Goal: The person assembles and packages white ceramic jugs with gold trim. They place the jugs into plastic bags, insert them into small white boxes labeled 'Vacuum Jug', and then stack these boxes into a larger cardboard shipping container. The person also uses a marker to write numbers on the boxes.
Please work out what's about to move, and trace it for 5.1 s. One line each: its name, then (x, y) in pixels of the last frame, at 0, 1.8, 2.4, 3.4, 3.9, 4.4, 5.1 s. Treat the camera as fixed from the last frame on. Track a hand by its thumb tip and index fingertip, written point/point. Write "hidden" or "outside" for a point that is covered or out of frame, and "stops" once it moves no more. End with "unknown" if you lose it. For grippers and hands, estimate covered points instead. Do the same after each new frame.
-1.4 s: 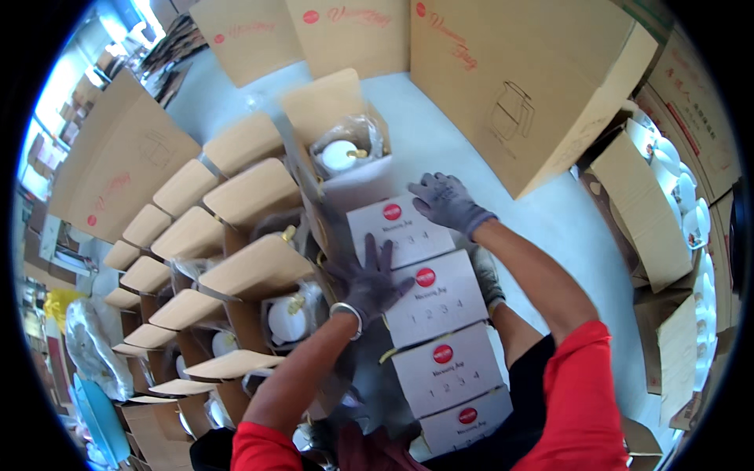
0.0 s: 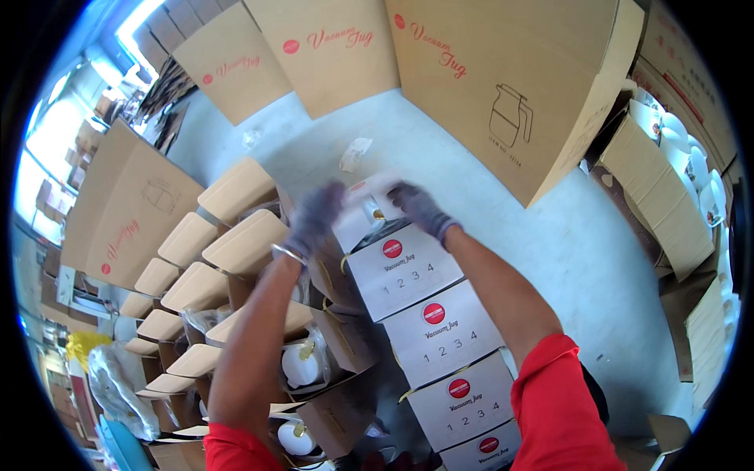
white Vacuum Jug box: hidden (329, 462) outside (327, 462) outside outside outside
white Vacuum Jug box: hidden (287, 392) (287, 392) (287, 392) (287, 392) (348, 448) outside
left hand: (344, 195)/(338, 188) (318, 454)/(311, 435) outside/(304, 456) (356, 464)/(316, 449) outside/(392, 470) (333, 440)/(327, 423) (304, 456)/(298, 437)
right hand: (392, 201)/(386, 197) (384, 439)/(376, 418) (377, 437)/(362, 430) (379, 430)/(381, 403) (368, 375)/(369, 361) (410, 444)/(394, 430) (384, 440)/(373, 424)

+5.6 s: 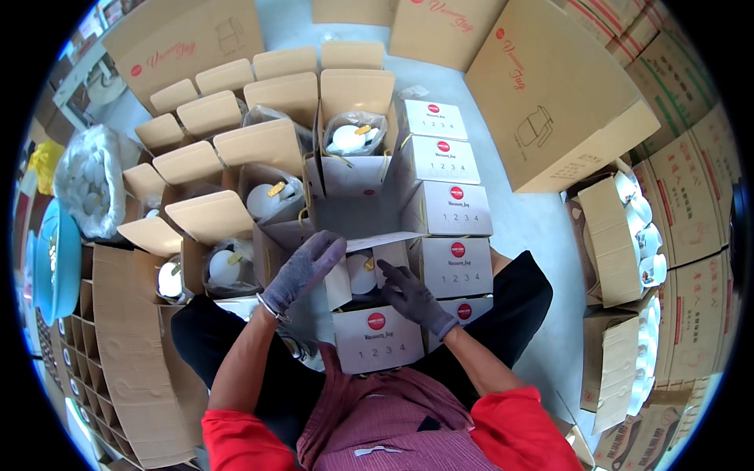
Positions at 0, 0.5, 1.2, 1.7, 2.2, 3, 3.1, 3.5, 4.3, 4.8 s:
white Vacuum Jug box: (275, 199) (275, 199) (275, 199) (275, 199) (352, 207) (373, 204) (374, 204) (367, 207) (378, 209) (378, 209)
white Vacuum Jug box: (355, 140) (355, 140) (355, 140) (355, 140) (355, 140) (355, 140) (355, 140) (355, 140) (364, 158) (379, 152)
left hand: (340, 245)/(340, 248) (351, 303)/(333, 263) (357, 301)/(341, 271) (349, 297)/(334, 275) (306, 246)/(307, 247) (350, 229)/(336, 198) (358, 235)/(341, 199) (359, 240)/(339, 209) (320, 206)/(325, 211) (356, 105)/(335, 89)
right hand: (376, 301)/(372, 273) (409, 285)/(403, 260) (389, 276)/(376, 257) (329, 238)/(343, 210) (395, 212)/(398, 206) (411, 213)/(407, 198) (404, 223)/(406, 199) (397, 229)/(394, 208) (403, 185)/(404, 184) (375, 178)/(372, 162)

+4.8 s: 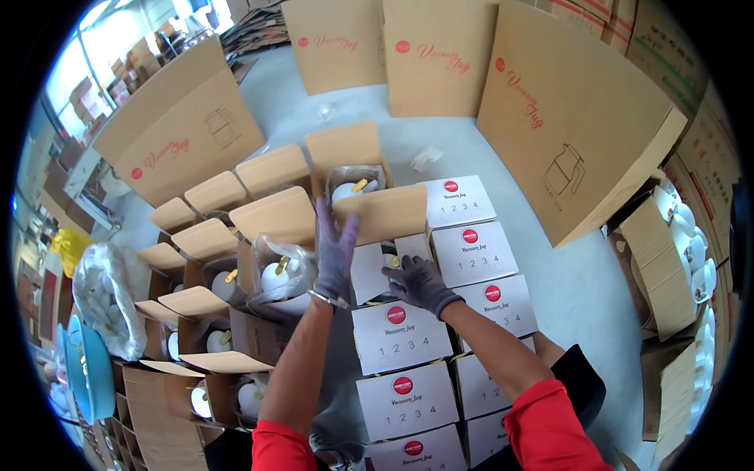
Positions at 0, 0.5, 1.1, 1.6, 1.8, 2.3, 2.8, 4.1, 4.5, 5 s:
white Vacuum Jug box: (355, 186) (355, 186) (355, 186) (355, 186) (355, 186) (360, 200) (381, 208) (384, 208) (377, 213) (377, 213)
white Vacuum Jug box: (257, 397) (257, 397) (257, 397) (257, 397) (257, 397) (257, 397) (257, 397) (257, 397) (257, 397) (289, 407)
left hand: (351, 217)/(325, 197) (376, 270)/(373, 253) (372, 291)/(358, 261) (379, 296)/(361, 270) (365, 292)/(352, 273) (364, 244)/(340, 234) (368, 241)/(359, 226) (390, 257)/(373, 232) (355, 439)/(360, 429) (265, 412)/(271, 405)
right hand: (394, 287)/(388, 269) (442, 241)/(436, 233) (428, 279)/(427, 260) (391, 271)/(395, 241) (392, 275)/(393, 246) (400, 221)/(402, 218) (410, 231)/(386, 210) (397, 256)/(402, 231) (333, 368)/(335, 330) (330, 402)/(320, 374)

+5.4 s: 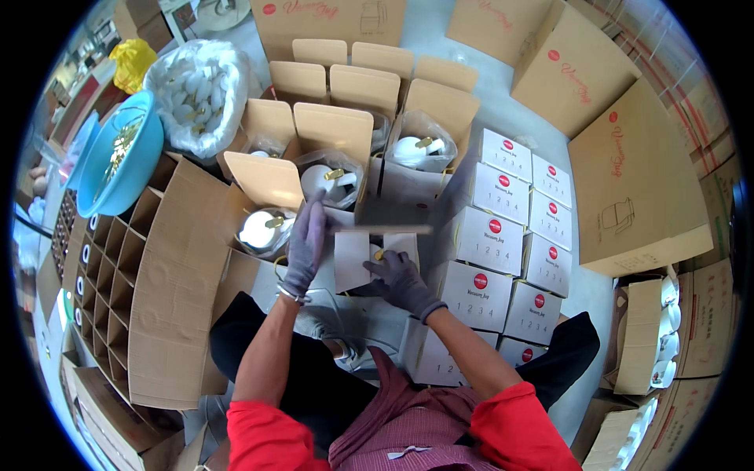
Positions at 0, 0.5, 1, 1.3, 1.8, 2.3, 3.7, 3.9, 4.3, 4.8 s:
white Vacuum Jug box: (376, 259) (375, 259) (372, 260) (371, 295) (380, 345) stops
white Vacuum Jug box: (329, 184) (329, 184) (329, 184) (329, 184) (340, 187) (394, 275) stops
white Vacuum Jug box: (419, 152) (419, 152) (419, 152) (419, 152) (419, 152) (419, 152) (419, 152) (419, 152) (410, 198) (411, 202)
left hand: (327, 215)/(323, 193) (357, 297)/(344, 254) (348, 268)/(326, 255) (339, 296)/(340, 307) (342, 286)/(338, 276) (372, 277)/(355, 259) (376, 289)/(362, 255) (359, 253)/(342, 230) (359, 224)/(346, 210) (373, 185)/(363, 175)
right hand: (376, 287)/(373, 264) (408, 291)/(410, 267) (386, 312)/(409, 271) (397, 333)/(399, 307) (362, 228)/(365, 210) (416, 300)/(413, 270) (393, 266)/(403, 238) (427, 190)/(440, 172) (429, 240)/(430, 237) (418, 232)/(423, 219)

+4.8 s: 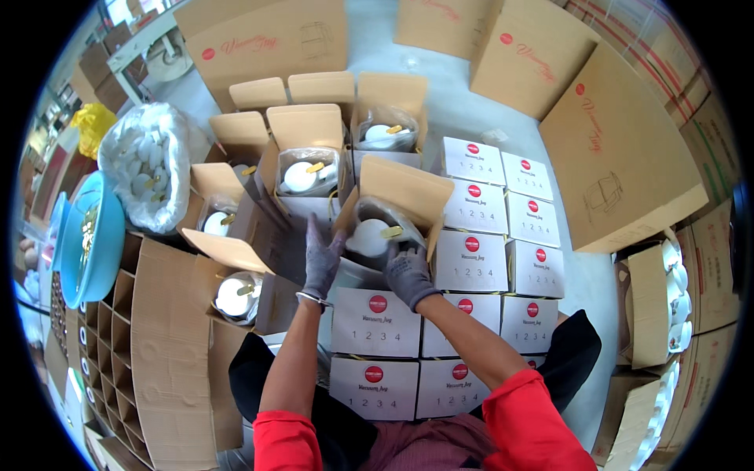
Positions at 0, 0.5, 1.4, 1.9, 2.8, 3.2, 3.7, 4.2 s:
white Vacuum Jug box: (379, 239) (393, 254) stops
white Vacuum Jug box: (309, 177) (309, 177) (309, 177) (309, 177) (404, 195) (399, 189) (403, 192) (405, 195)
left hand: (336, 229)/(325, 219) (376, 295)/(376, 263) (370, 283)/(358, 245) (378, 282)/(363, 252) (375, 209)/(349, 185) (371, 201)/(369, 188) (376, 219)/(370, 196) (379, 216)/(377, 195)
right hand: (396, 264)/(399, 249) (413, 284)/(433, 244) (430, 281)/(428, 262) (354, 192)/(370, 172) (411, 214)/(400, 193) (437, 190)/(428, 183) (427, 227)/(434, 207) (397, 176)/(402, 170)

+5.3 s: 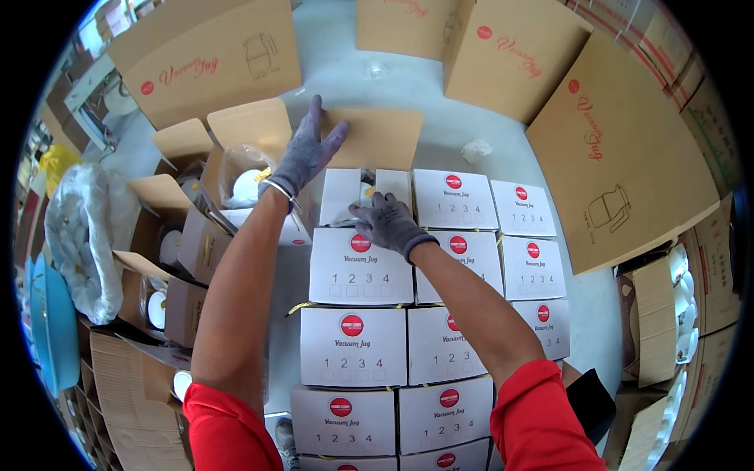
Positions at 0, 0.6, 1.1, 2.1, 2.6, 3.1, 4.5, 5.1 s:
white Vacuum Jug box: (366, 197) (370, 194) (371, 194) (369, 193) (361, 197) (345, 214) stops
white Vacuum Jug box: (185, 385) (185, 385) (185, 385) (185, 385) (185, 385) (200, 385) (224, 396) (263, 449)
left hand: (337, 123)/(314, 101) (335, 215)/(330, 198) (329, 221)/(329, 203) (343, 238)/(332, 209) (330, 237)/(323, 215) (174, 398)/(168, 386) (242, 420)/(204, 396) (234, 449)/(238, 437)
right hand: (362, 228)/(360, 208) (409, 215)/(410, 197) (411, 225)/(412, 210) (396, 223)/(394, 207) (369, 247)/(386, 215) (232, 448)/(227, 403) (269, 423)/(253, 390) (256, 439)/(233, 407)

